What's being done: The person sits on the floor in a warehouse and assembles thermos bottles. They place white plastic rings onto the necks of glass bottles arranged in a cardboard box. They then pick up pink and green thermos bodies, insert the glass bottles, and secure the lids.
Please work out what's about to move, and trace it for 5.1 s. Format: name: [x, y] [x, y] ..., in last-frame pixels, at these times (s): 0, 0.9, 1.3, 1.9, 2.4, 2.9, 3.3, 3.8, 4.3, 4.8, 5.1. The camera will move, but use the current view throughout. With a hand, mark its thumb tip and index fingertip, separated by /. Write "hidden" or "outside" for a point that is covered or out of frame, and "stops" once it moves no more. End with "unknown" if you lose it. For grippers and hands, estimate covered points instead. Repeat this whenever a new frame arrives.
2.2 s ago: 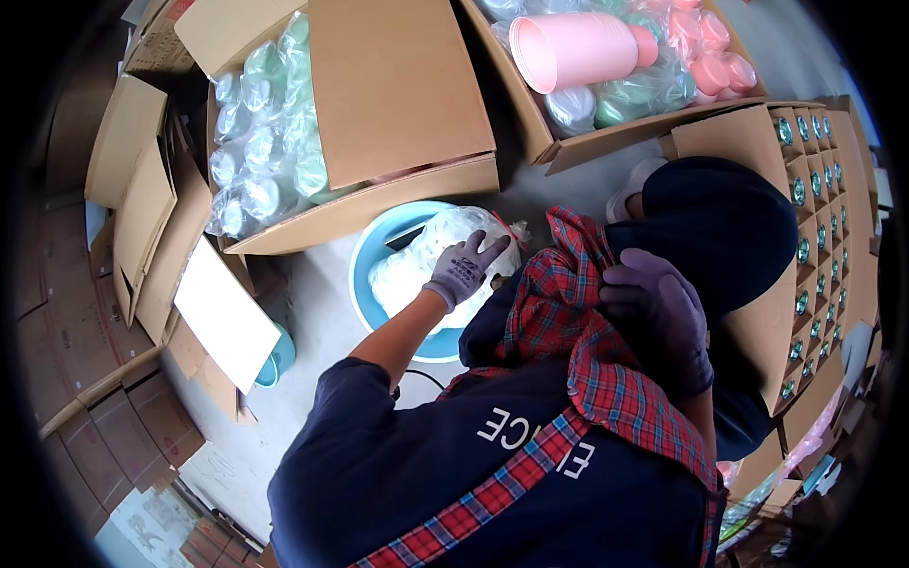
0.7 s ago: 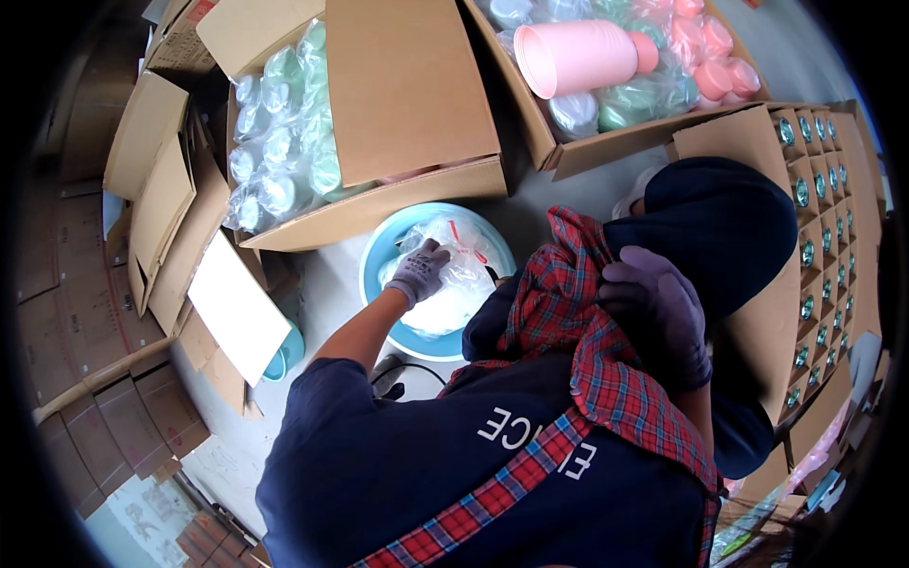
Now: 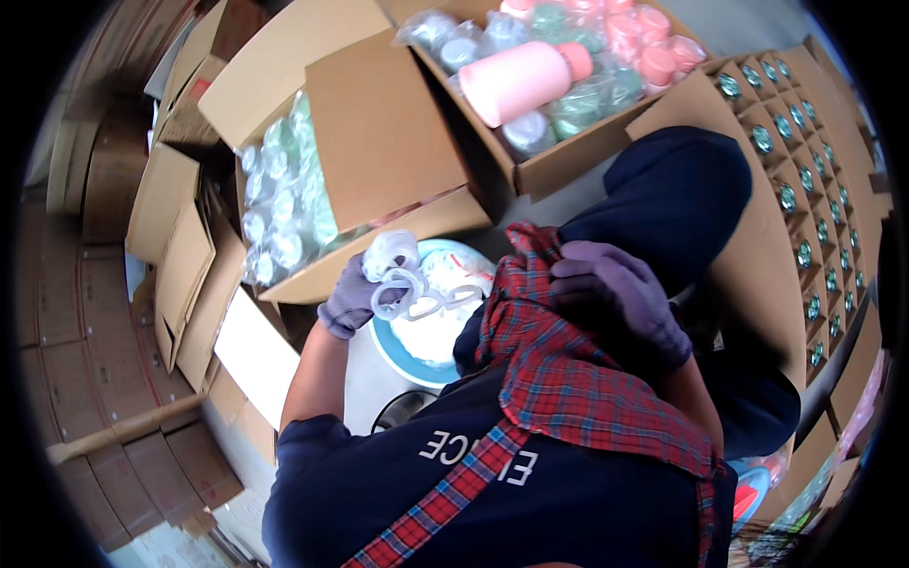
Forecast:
bunch of white plastic rings: [395, 274] [675, 123] [822, 202] [820, 236] [830, 247] [821, 255] [823, 249] [822, 212] [825, 222] [822, 226] [830, 229]
white plastic ring: hidden [712, 256] [819, 305] [798, 313] [794, 315] [800, 313] stops
left hand: [407, 292]/[406, 247] [695, 142]/[690, 114] [826, 206]/[829, 194] [825, 238]/[827, 236] [834, 254]/[836, 245] [825, 265]/[824, 257] [826, 257]/[824, 253] [821, 224]/[827, 216] [827, 230]/[827, 223] [823, 236]/[824, 227] [831, 241]/[833, 230]
right hand: [603, 257]/[570, 251] [721, 246]/[723, 231] [826, 305]/[827, 306] [801, 320]/[804, 314] [790, 331]/[806, 316] [831, 289]/[827, 280] [833, 281]/[825, 276] [810, 362]/[807, 361] [805, 368]/[806, 363] [797, 366]/[809, 361] [797, 360]/[810, 363]

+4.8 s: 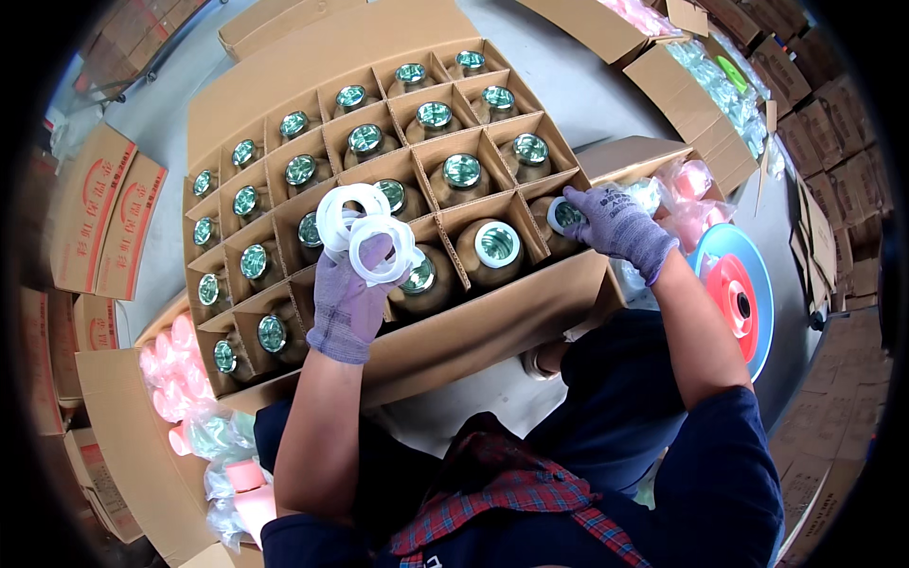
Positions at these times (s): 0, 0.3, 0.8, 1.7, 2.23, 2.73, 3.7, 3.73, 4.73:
bunch of white plastic rings: [366, 233] [365, 233] [322, 215] [324, 205] [319, 206] [282, 207] [299, 201] [301, 200] [282, 200]
white plastic ring: hidden hidden [369, 223] [457, 170] stops
white plastic ring: hidden hidden hidden hidden hidden [388, 193] [352, 215] [356, 214] [394, 192]
left hand: [379, 243]/[370, 212] [380, 244]/[370, 206] [339, 224]/[340, 196] [319, 208]/[319, 189] [305, 206]/[324, 188] [288, 209]/[294, 196] [338, 230]/[330, 208] [336, 228]/[328, 207] [300, 207]/[294, 192]
right hand: [573, 226]/[571, 192] [565, 233]/[573, 195] [383, 217]/[385, 213] [466, 179]/[456, 161] [366, 215]/[359, 204] [389, 179]/[392, 177] [354, 233]/[321, 177] [356, 228]/[329, 177] [406, 180]/[408, 176]

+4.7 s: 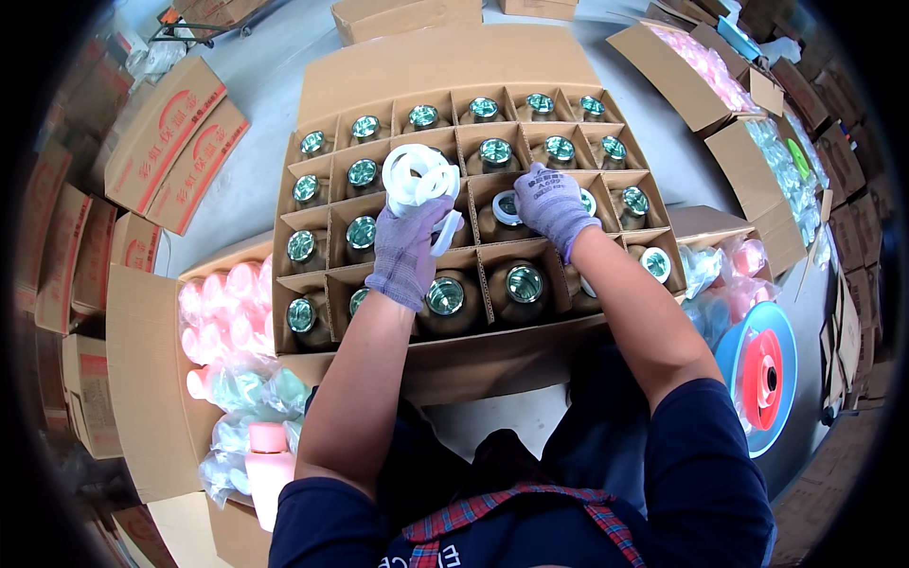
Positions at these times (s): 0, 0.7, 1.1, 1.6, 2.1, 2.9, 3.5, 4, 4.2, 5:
bunch of white plastic rings: [422, 183] [438, 189] [443, 187] [460, 195] [471, 199] [510, 221] [472, 196] [464, 196] [482, 218] [365, 193]
white plastic ring: hidden hidden [504, 233] [521, 275] [523, 287] stops
white plastic ring: hidden hidden hidden hidden hidden [521, 197] [633, 200] stops
left hand: [442, 195]/[432, 179] [455, 203]/[441, 176] [465, 209]/[451, 187] [473, 221]/[463, 192] [479, 219]/[471, 196] [521, 239]/[513, 205] [478, 211]/[471, 184] [473, 209]/[461, 182] [495, 232]/[487, 197] [371, 200]/[368, 168]
right hand: [524, 199]/[524, 196] [508, 218]/[502, 189] [514, 250]/[503, 237] [541, 274]/[536, 261] [535, 305]/[522, 287] [526, 199]/[525, 198] [639, 217]/[634, 210] [641, 209]/[641, 186] [575, 195]/[576, 166] [459, 210]/[464, 203]

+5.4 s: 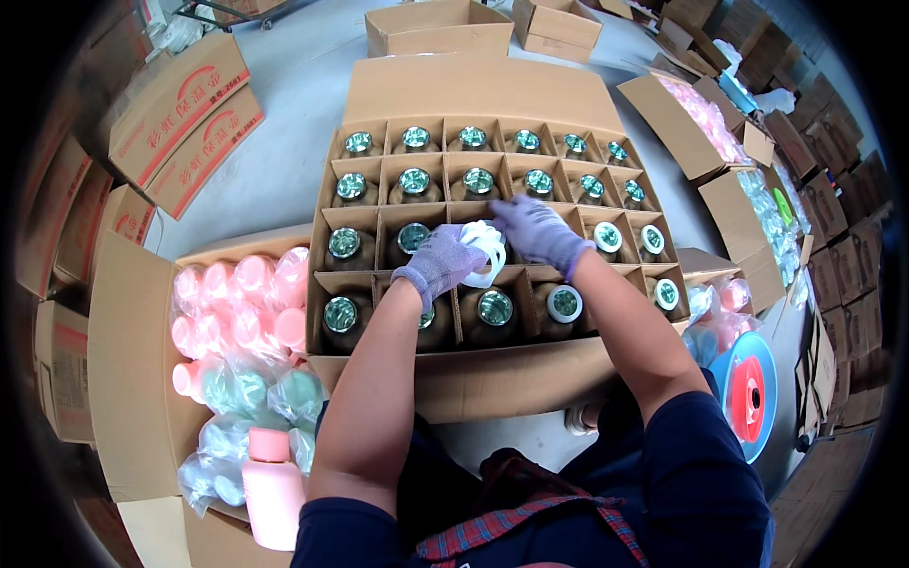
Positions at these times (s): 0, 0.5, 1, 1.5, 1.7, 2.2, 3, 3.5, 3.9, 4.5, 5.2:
bunch of white plastic rings: [481, 251] [484, 236] [475, 243] [471, 244] [456, 246] [457, 244] [419, 241] [413, 261] [415, 281] [399, 302] [337, 246]
white plastic ring: hidden hidden hidden hidden hidden [516, 259] [495, 302] [489, 311] stops
white plastic ring: hidden hidden hidden hidden hidden hidden hidden [438, 271] [436, 245] [432, 275] [417, 274]
left hand: [484, 266]/[484, 246] [487, 246]/[483, 225] [477, 253]/[486, 225] [463, 236]/[478, 221] [460, 245]/[468, 219] [455, 255]/[455, 220] [419, 251]/[414, 203] [414, 269]/[416, 236] [413, 276]/[418, 246] [402, 292]/[410, 272] [335, 242]/[334, 232]
right hand: [517, 221]/[509, 204] [543, 239]/[538, 225] [506, 249]/[503, 236] [518, 231]/[518, 223] [503, 255]/[508, 240] [528, 256]/[514, 256] [501, 321]/[497, 301] [461, 266]/[455, 249] [453, 267]/[461, 247] [448, 297]/[449, 290] [440, 283]/[444, 276]

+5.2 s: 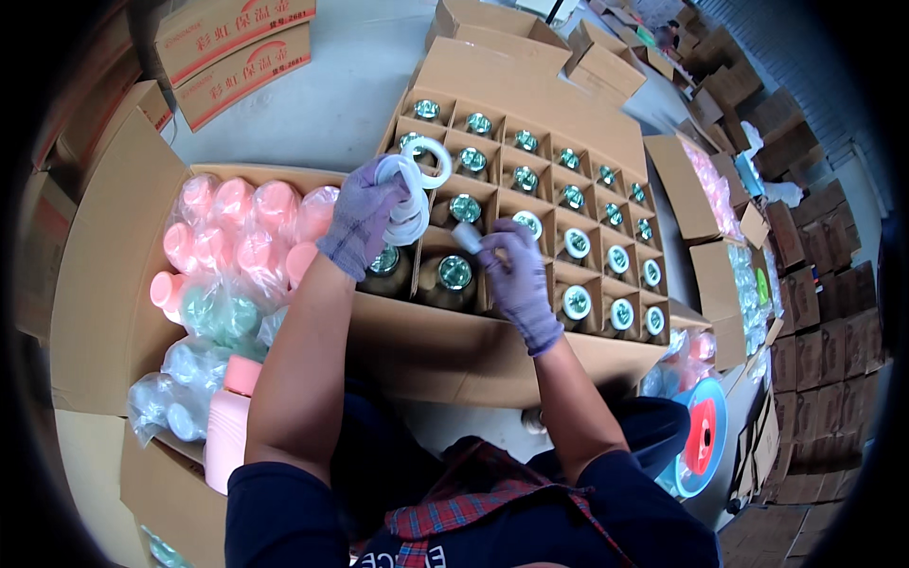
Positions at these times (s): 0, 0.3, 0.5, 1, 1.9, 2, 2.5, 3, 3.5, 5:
bunch of white plastic rings: [411, 189] [418, 198] [434, 207] [438, 236] [418, 225] [405, 198] [384, 202] [390, 230] [338, 177] [350, 169]
white plastic ring: [469, 239] [455, 278] stops
white plastic ring: hidden hidden hidden [463, 206] [456, 206] [489, 178] [463, 210] stops
white plastic ring: hidden hidden hidden hidden hidden hidden hidden [422, 204] [393, 194] [396, 195]
left hand: [410, 185]/[412, 176] [421, 192]/[423, 176] [435, 203]/[438, 186] [450, 232]/[455, 215] [417, 221]/[423, 195] [397, 203]/[402, 179] [388, 190]/[394, 178] [399, 219]/[413, 199] [336, 164]/[336, 156] [351, 159]/[345, 139]
right hand: [484, 253]/[489, 248] [464, 298]/[460, 288] [456, 294]/[449, 275] [463, 239]/[468, 210] [478, 220]/[478, 216] [491, 202]/[495, 194] [470, 228]/[470, 216] [454, 214]/[454, 188] [405, 205]/[403, 195] [402, 277]/[391, 262]

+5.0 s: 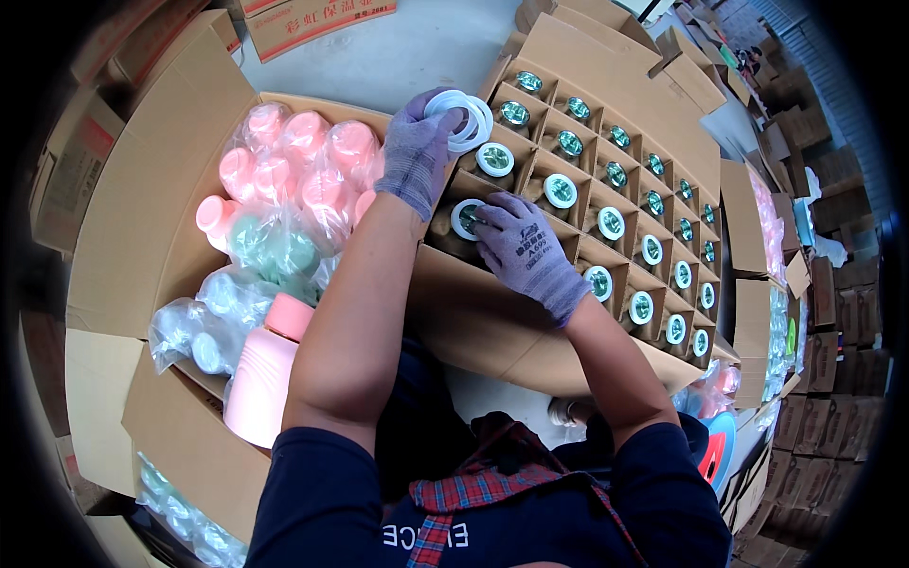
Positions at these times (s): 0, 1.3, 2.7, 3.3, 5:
white plastic ring: hidden hidden [520, 133] [625, 158] [621, 153]
left hand: [463, 112]/[456, 91] [465, 102]/[453, 78] [524, 118]/[524, 109] [557, 166]/[560, 147] [349, 542]/[349, 535]
right hand: [486, 244]/[478, 225] [519, 112]/[518, 112] [560, 151]/[557, 130] [634, 159]/[635, 153] [688, 308]/[688, 294]

